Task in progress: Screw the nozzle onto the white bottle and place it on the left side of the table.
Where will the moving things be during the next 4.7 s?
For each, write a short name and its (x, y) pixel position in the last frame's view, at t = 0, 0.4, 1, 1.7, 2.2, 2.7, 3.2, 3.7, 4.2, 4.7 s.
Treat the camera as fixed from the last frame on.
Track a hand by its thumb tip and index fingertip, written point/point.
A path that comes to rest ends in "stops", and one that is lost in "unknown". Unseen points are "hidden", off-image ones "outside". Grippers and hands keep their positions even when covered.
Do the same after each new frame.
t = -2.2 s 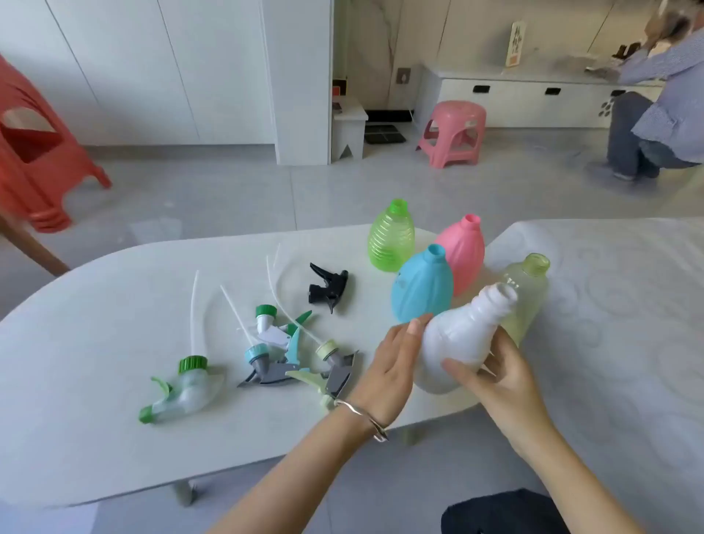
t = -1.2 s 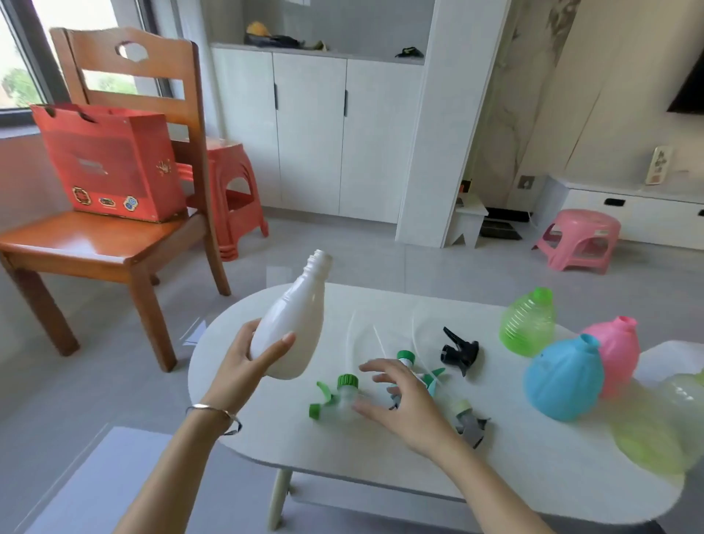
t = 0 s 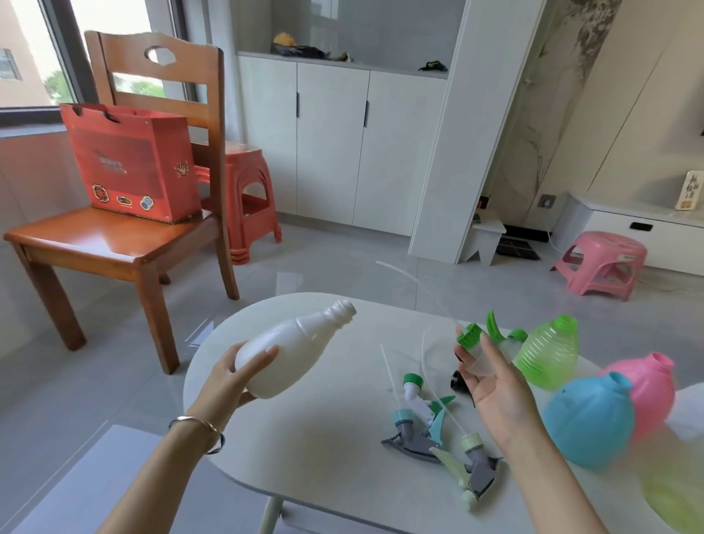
white bottle: (289, 351) (287, 349) (327, 379) (344, 372) (347, 380) (355, 371) (342, 371) (329, 369) (276, 299) (255, 297)
clear spray nozzle with green collar: (487, 349) (487, 353) (438, 355) (450, 351) (452, 350) (459, 347) (449, 340) (426, 323) (319, 232) (269, 238)
left hand: (271, 352)/(267, 340) (266, 352)/(268, 339) (309, 373)/(314, 355) (317, 359)/(319, 342) (309, 350)/(334, 354) (336, 393)/(328, 329) (332, 391)/(324, 340) (306, 360)/(318, 352) (281, 321)/(266, 282) (261, 319)/(250, 290)
right hand: (482, 337)/(470, 326) (476, 345)/(463, 337) (409, 373)/(408, 354) (421, 364)/(415, 355) (425, 361)/(419, 358) (435, 354)/(430, 349) (424, 348)/(420, 348) (360, 352)/(360, 335) (272, 274)/(285, 267) (246, 286)/(254, 271)

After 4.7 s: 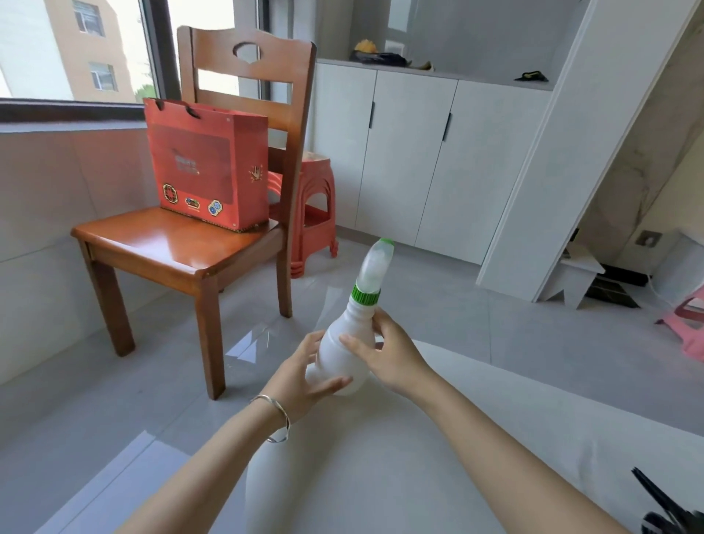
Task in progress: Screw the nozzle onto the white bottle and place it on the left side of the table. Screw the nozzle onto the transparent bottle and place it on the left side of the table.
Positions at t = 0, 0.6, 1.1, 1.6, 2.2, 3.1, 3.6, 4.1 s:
transparent yellowish bottle: outside outside outside outside outside outside (545, 511) (478, 483)
left hand: (350, 379)/(335, 333) (352, 386)/(332, 330) (390, 478)/(372, 412) outside outside outside/(632, 520) outside/(514, 495) outside/(430, 461)
right hand: (339, 334)/(348, 311) (335, 336)/(348, 311) outside/(614, 450) unknown

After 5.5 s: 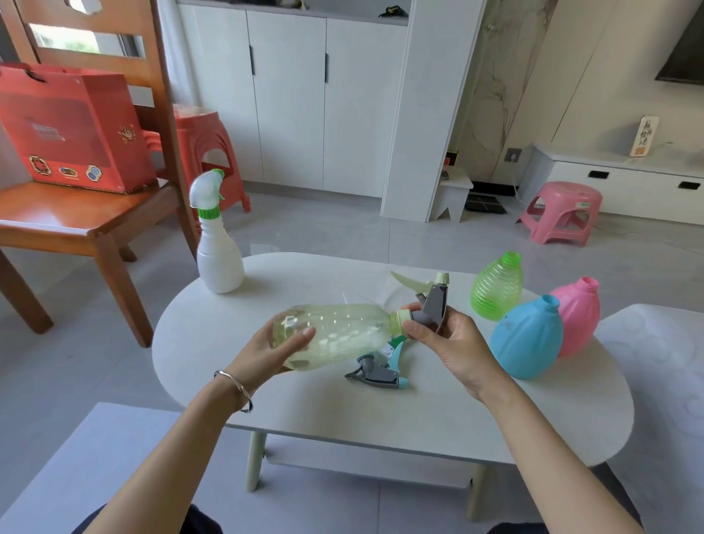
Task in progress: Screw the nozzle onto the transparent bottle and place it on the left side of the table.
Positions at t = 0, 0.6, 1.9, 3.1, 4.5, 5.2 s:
transparent yellowish bottle: (334, 336) (340, 336) (338, 335) (323, 317) (256, 262) (263, 259)
grey nozzle with pale green trigger: (431, 305) (432, 311) (431, 308) (410, 289) (262, 201) (265, 198)
left hand: (315, 335)/(313, 314) (299, 311)/(314, 304) (306, 314)/(321, 312) (301, 312)/(296, 295) (230, 261)/(195, 238) (230, 263)/(199, 242)
right hand: (407, 324)/(402, 316) (406, 326)/(404, 319) (407, 316)/(402, 318) (385, 297)/(387, 301) (240, 252)/(262, 232) (248, 266)/(269, 238)

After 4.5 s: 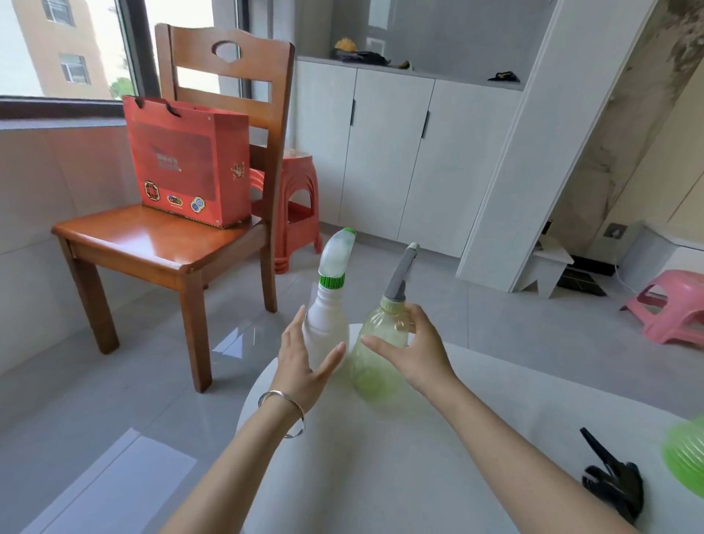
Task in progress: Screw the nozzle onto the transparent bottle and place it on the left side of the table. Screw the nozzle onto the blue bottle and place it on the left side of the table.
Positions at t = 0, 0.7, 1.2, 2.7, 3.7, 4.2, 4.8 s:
blue bottle: outside outside outside (701, 498) (426, 420) (425, 435) (474, 485)
left hand: (342, 343)/(303, 303) (341, 344)/(305, 307) (355, 390)/(312, 337) outside/(683, 499) (433, 431)/(429, 412) (428, 439)/(423, 421) (501, 495)/(476, 468)
right hand: (362, 336)/(387, 312) (363, 353)/(389, 317) (433, 399)/(456, 334) outside outside/(574, 509) outside outside/(633, 533)

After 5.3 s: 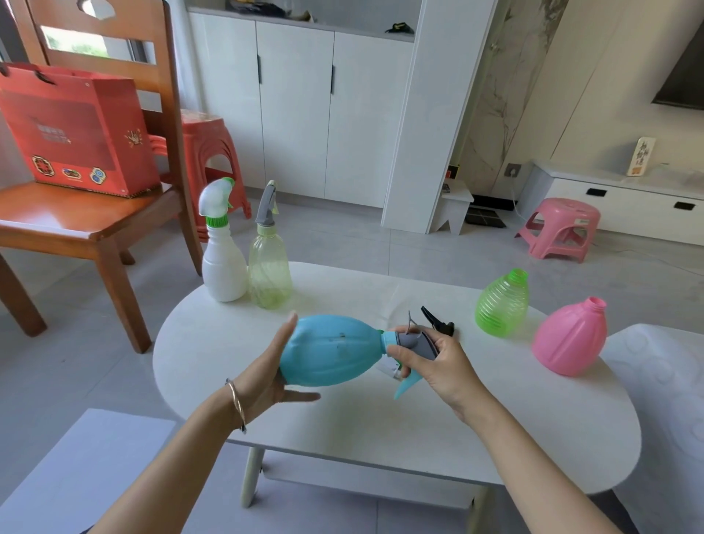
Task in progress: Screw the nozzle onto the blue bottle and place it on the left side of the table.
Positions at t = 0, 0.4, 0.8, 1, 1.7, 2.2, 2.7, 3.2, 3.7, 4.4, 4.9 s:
blue bottle: (331, 350) (331, 355) (335, 349) (336, 354) (337, 348) (332, 344) (328, 352) (243, 287) (199, 305) stops
grey nozzle with blue trigger: (412, 346) (411, 343) (418, 342) (417, 342) (420, 341) (415, 338) (401, 310) (267, 212) (193, 237) stops
left hand: (303, 318)/(322, 327) (306, 326)/(328, 347) (313, 331)/(323, 323) (307, 325)/(319, 314) (304, 318)/(330, 323) (324, 349)/(311, 315) (296, 334)/(324, 341) (238, 320)/(216, 264) (190, 324)/(173, 280) (190, 326)/(165, 280) (185, 328)/(185, 320)
right hand: (388, 351)/(389, 336) (387, 354)/(387, 334) (393, 345)/(393, 331) (394, 348)/(391, 333) (399, 345)/(395, 330) (392, 339)/(389, 329) (382, 321)/(392, 293) (242, 284)/(261, 262) (186, 305)/(205, 271) (188, 308)/(208, 274) (274, 312)/(278, 285)

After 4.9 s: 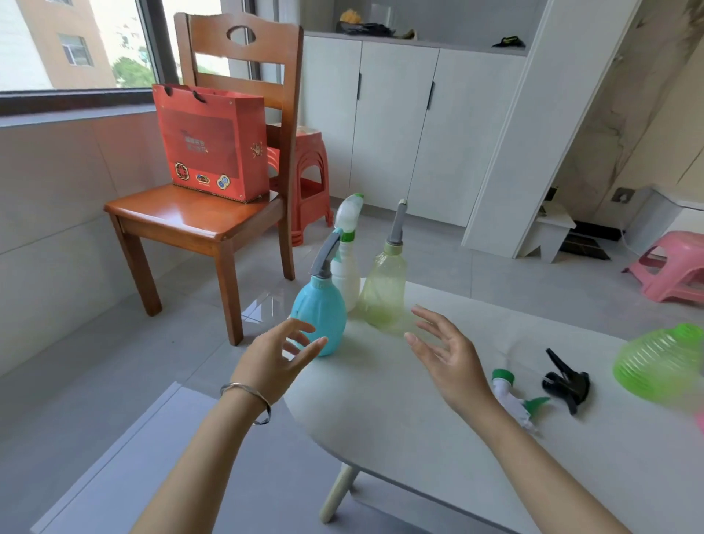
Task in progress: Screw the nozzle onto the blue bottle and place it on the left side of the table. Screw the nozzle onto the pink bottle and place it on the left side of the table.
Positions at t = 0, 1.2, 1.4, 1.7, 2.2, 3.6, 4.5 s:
pink bottle: (700, 421) outside (700, 411) (618, 408) (469, 344) (427, 338) (460, 376)
black spray nozzle: (567, 383) (567, 383) (567, 383) (567, 383) (567, 383) (673, 391) (631, 390)
left hand: (325, 343)/(316, 332) (607, 450)/(591, 409) (609, 447)/(592, 407) (617, 454)/(596, 396) (526, 375)/(486, 336) (484, 369)/(436, 331) (494, 360)/(484, 403)
right hand: (407, 337)/(410, 308) outside outside (664, 414)/outside (593, 361)/(586, 343) (662, 371)/(662, 378) (607, 393)/(598, 370)

